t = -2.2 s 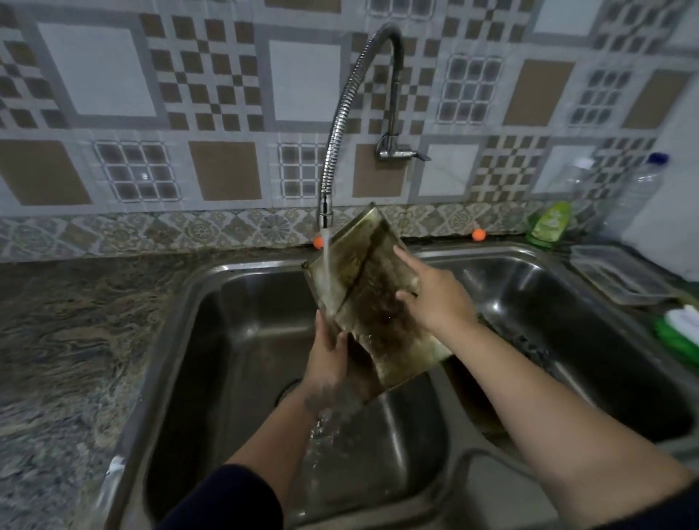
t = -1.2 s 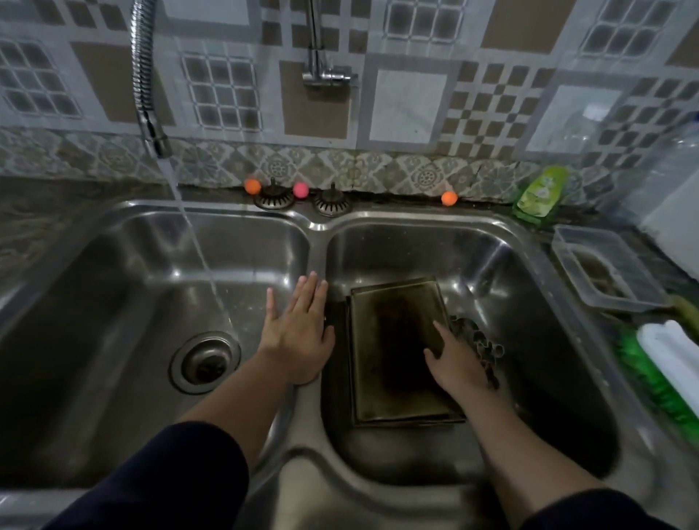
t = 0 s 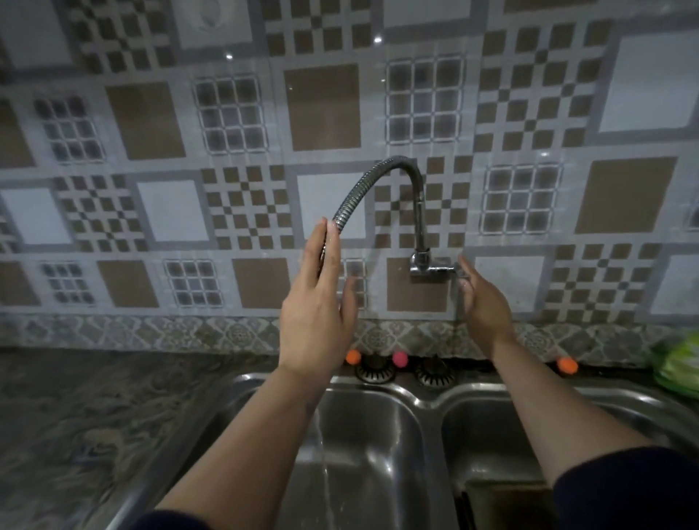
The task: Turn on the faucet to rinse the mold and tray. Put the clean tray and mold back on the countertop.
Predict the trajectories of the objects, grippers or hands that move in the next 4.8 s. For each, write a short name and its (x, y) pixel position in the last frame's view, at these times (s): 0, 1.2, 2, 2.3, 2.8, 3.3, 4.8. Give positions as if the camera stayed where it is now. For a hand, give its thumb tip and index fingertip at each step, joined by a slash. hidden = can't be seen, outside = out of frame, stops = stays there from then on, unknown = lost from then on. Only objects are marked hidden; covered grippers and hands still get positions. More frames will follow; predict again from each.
stained metal baking tray: (513, 508) (513, 508) (513, 508) (513, 508) (513, 508) (513, 508) outside
left hand: (355, 276)/(335, 221) (536, 517)/(526, 463) outside outside outside outside outside
right hand: (464, 278)/(461, 258) (608, 467)/(603, 473) outside/(620, 528) outside outside outside/(661, 514) outside/(585, 523)

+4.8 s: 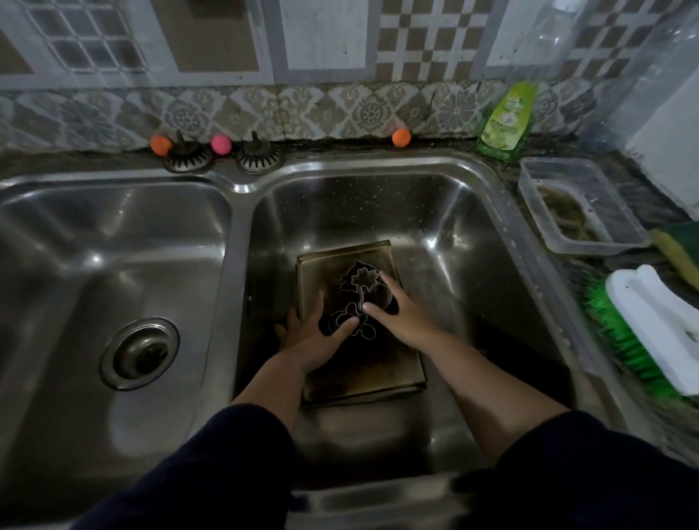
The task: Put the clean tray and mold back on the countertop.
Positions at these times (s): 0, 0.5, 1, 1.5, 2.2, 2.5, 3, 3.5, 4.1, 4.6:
stained metal baking tray: (356, 322) (360, 321) (375, 276) (425, 82) hidden hidden hidden (279, 505) hidden hidden
second stained metal baking tray: (358, 330) (361, 329) hidden hidden hidden hidden hidden hidden outside outside
bunch of metal cookie cutter molds: (358, 301) (360, 297) (374, 251) (443, 8) hidden hidden hidden hidden hidden hidden
left hand: (355, 318)/(319, 288) (371, 314)/(320, 288) (379, 279)/(329, 226) (419, 140)/(313, 2) outside unknown
right hand: (361, 302)/(381, 268) (362, 307)/(379, 263) (379, 267)/(399, 201) (419, 110)/outside unknown

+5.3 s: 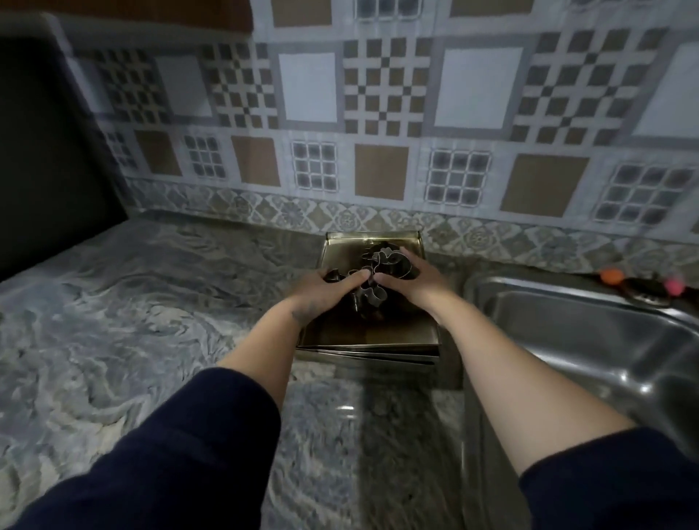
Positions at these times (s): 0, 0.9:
stained metal baking tray: (371, 293) (360, 263)
second stained metal baking tray: (371, 305) (358, 275)
bunch of metal cookie cutter molds: (376, 275) (363, 250)
left hand: (369, 272)/(341, 271) (349, 260)/(348, 236)

